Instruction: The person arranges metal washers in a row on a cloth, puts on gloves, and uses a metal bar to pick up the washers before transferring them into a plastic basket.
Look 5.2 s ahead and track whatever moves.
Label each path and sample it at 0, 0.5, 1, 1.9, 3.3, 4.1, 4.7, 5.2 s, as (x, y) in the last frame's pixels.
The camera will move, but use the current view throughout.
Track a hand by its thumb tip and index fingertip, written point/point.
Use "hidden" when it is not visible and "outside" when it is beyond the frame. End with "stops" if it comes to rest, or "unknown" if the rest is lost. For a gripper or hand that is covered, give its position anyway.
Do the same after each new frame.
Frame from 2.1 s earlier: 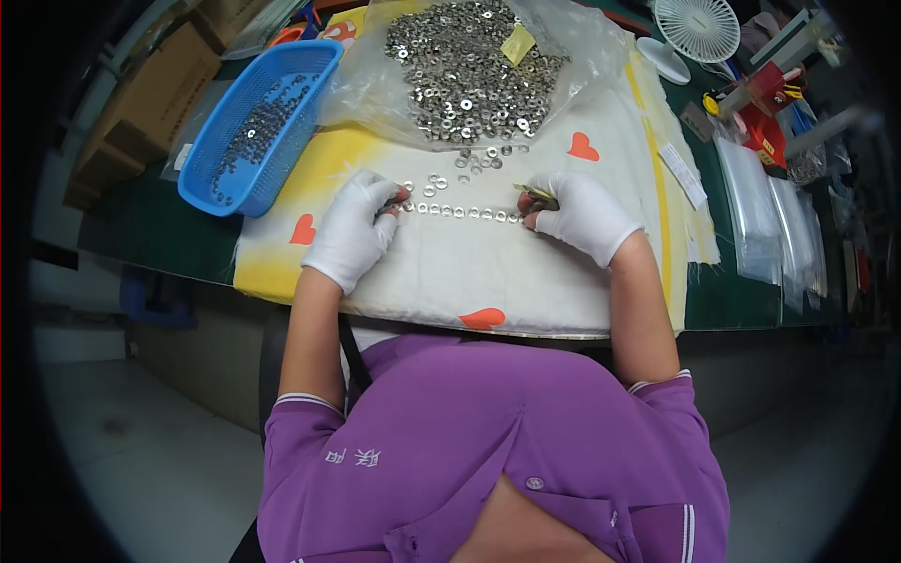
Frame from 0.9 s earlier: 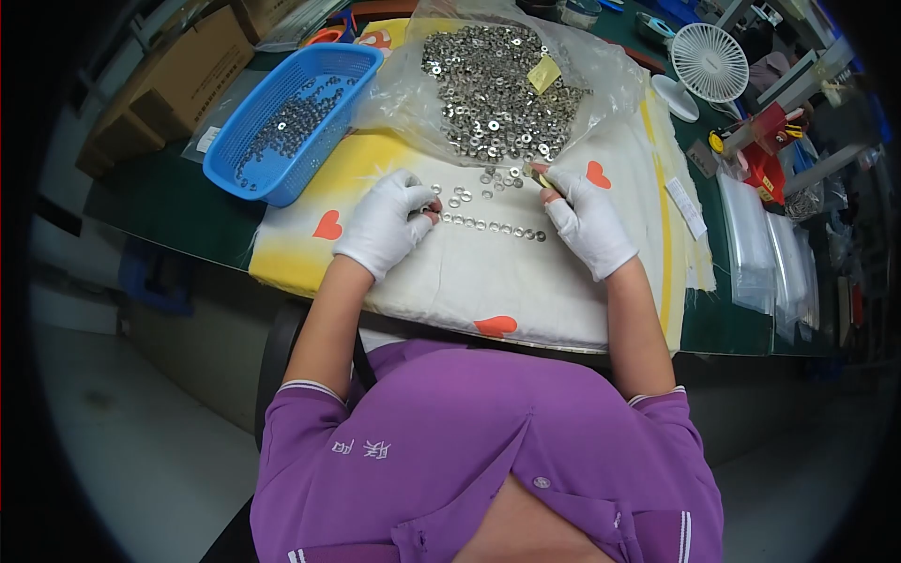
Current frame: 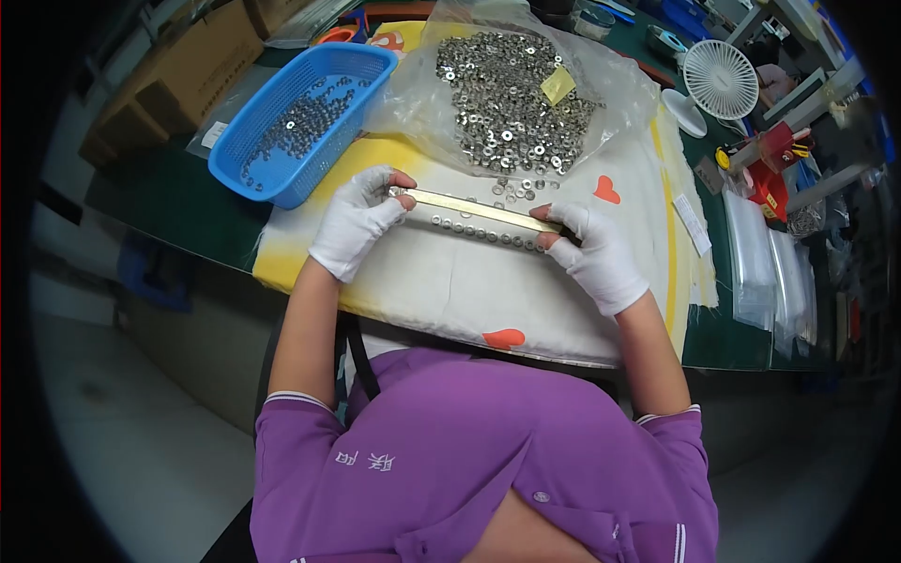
gold metal bar: (479, 210) (496, 235) (492, 242) (495, 237) (496, 236) (494, 240) (491, 228) (490, 217)
left hand: (414, 199)/(413, 188) (423, 229)/(423, 214) (417, 232)/(418, 229) (420, 230)/(417, 226) (413, 214)/(413, 210) (413, 217)/(417, 217) (407, 207)/(412, 207) (403, 208)/(408, 198)
right hand: (541, 244)/(534, 214) (555, 262)/(551, 242) (562, 261)/(554, 250) (567, 254)/(560, 246) (541, 259)/(537, 237) (535, 263)/(533, 240) (549, 248)/(544, 222) (565, 240)/(562, 214)

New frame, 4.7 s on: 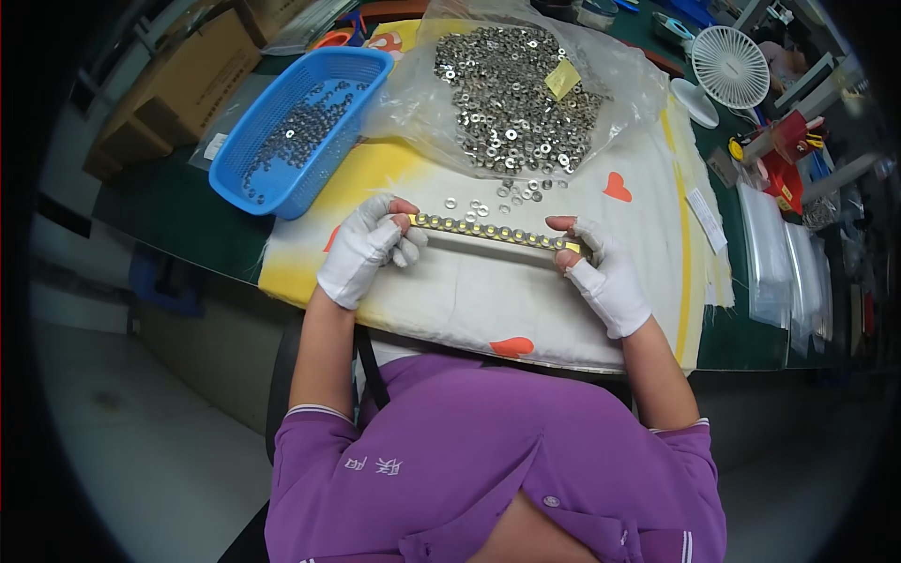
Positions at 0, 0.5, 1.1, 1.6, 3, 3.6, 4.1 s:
gold metal bar: (496, 234) (494, 223) (486, 224) (487, 226) (494, 221) (475, 224) (284, 102)
row of metal washers: (496, 232) (494, 226) (487, 227) (487, 227) (494, 217) (475, 224) (284, 103)
left hand: (408, 215)/(413, 214) (404, 215)/(408, 205) (400, 217)/(406, 207) (400, 218)/(405, 205) (403, 209)/(407, 204) (393, 203)/(398, 187) (337, 114)/(362, 105)
right hand: (557, 253)/(551, 225) (574, 244)/(570, 216) (569, 249)/(564, 235) (566, 246)/(560, 233) (574, 232)/(575, 226) (562, 249)/(545, 245) (340, 123)/(334, 147)

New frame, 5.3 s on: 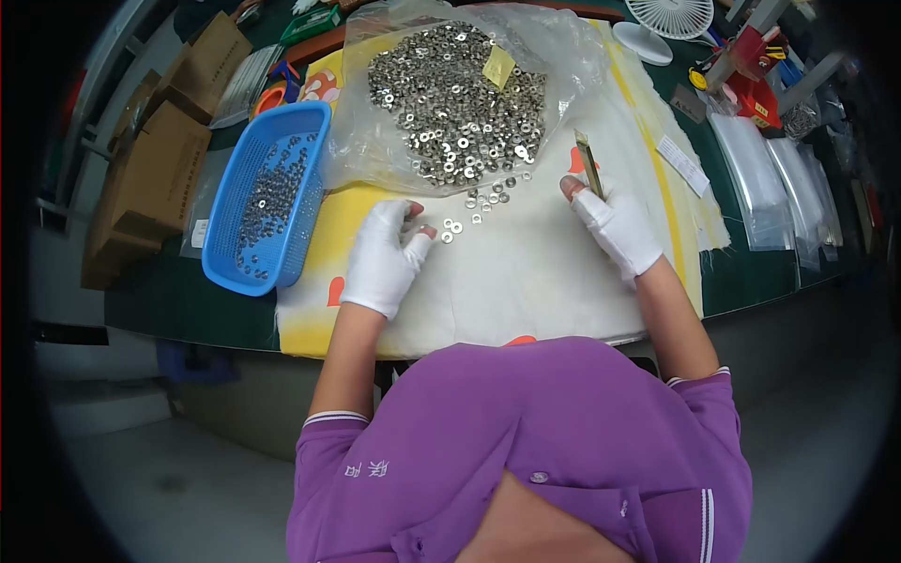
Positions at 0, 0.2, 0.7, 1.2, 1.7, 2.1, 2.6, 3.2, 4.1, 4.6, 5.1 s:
gold metal bar: (593, 175) (552, 203) (529, 224) (524, 232) (532, 222) (536, 222) (537, 224) (526, 230) (535, 220) stops
left hand: (432, 231)/(414, 213) (445, 245)/(437, 216) (488, 256)/(486, 227) (471, 257)/(463, 234) (480, 256)/(475, 233) (495, 243)/(490, 217) (477, 252)/(471, 226) (475, 250)/(474, 218) (467, 247)/(462, 232) (459, 256)/(452, 236) (453, 250)/(451, 234)
right hand: (561, 189)/(567, 208) (545, 209)/(540, 203) (523, 238)/(515, 224) (512, 245)/(508, 230) (521, 228)/(516, 214) (522, 234)/(522, 221) (529, 235)/(526, 225) (523, 238)/(511, 226) (535, 229)/(523, 220) (525, 250)/(523, 228) (524, 240)/(522, 224)

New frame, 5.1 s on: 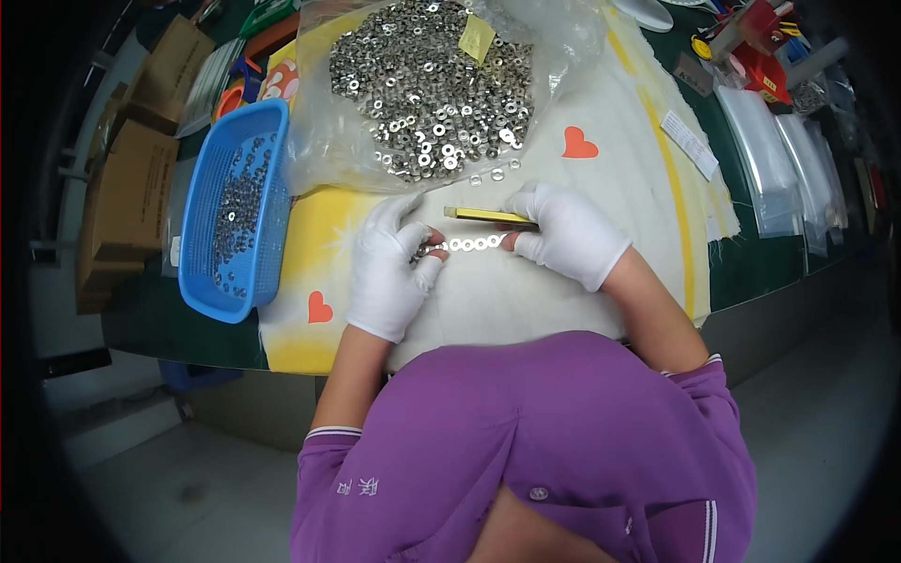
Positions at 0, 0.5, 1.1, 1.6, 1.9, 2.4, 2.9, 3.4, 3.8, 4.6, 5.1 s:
gold metal bar: (524, 220) (538, 199) stops
left hand: (434, 256)/(430, 238) (421, 262)/(409, 246) (426, 251)/(416, 238) (414, 263)/(402, 251) (408, 262)/(398, 249) (416, 258)/(407, 242) (416, 261)/(408, 244) (404, 263)/(406, 225) (395, 261)/(389, 248) (395, 263)/(383, 238) (381, 265)/(378, 253)
right hand: (514, 240)/(511, 221) (524, 204)/(522, 192) (524, 206)/(521, 194) stops

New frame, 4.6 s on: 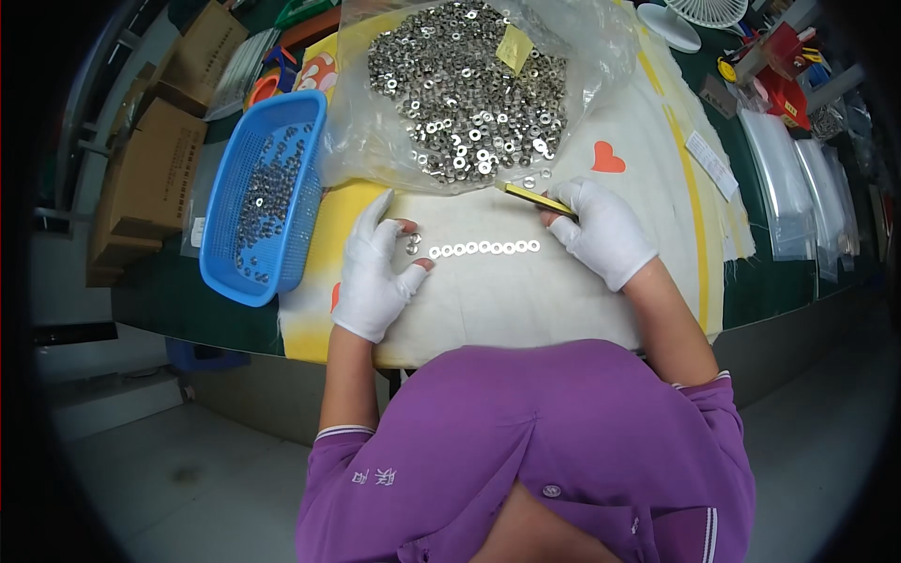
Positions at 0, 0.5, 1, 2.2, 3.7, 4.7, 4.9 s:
gold metal bar: (563, 208) (563, 209) (564, 209) (563, 210) (469, 246) (474, 236) (474, 234)
row of metal washers: (484, 248) (484, 248) (484, 248) (484, 248) (484, 248) (476, 232) (475, 230)
left hand: (424, 261)/(415, 235) (410, 261)/(409, 250) (411, 263)/(403, 245) (424, 264)/(417, 246) (397, 269)/(392, 252) (392, 244)/(394, 236) (394, 245)/(395, 237)
right hand: (552, 217)/(554, 205) (552, 220)/(555, 205) (551, 218)/(554, 205) (551, 220)/(555, 204) (542, 255)/(532, 237) (559, 231)/(554, 226) (558, 230)/(552, 224)

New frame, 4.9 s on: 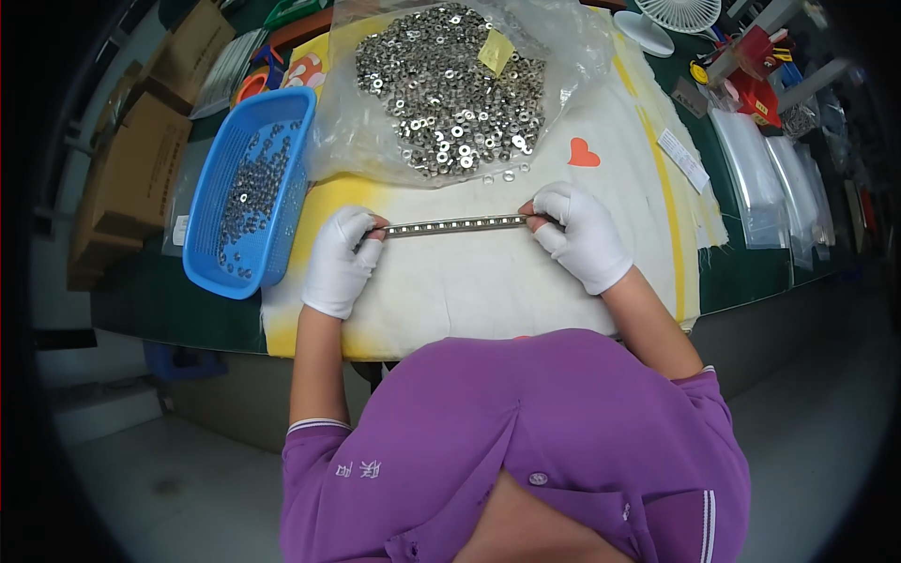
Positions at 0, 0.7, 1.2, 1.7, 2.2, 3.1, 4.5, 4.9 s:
left hand: (379, 236)/(380, 228) (364, 217)/(370, 214) (360, 213)/(368, 211) (363, 213)/(368, 208) (373, 219)/(369, 208) (353, 217)/(360, 213) (393, 230)/(390, 224) (400, 236)/(397, 228)
right hand: (537, 219)/(532, 214) (539, 209)/(535, 201) (543, 198)/(539, 199) (544, 200)/(535, 196) (541, 209)/(537, 196) (540, 207)/(539, 204) (518, 225)/(516, 212) (512, 227)/(513, 215)

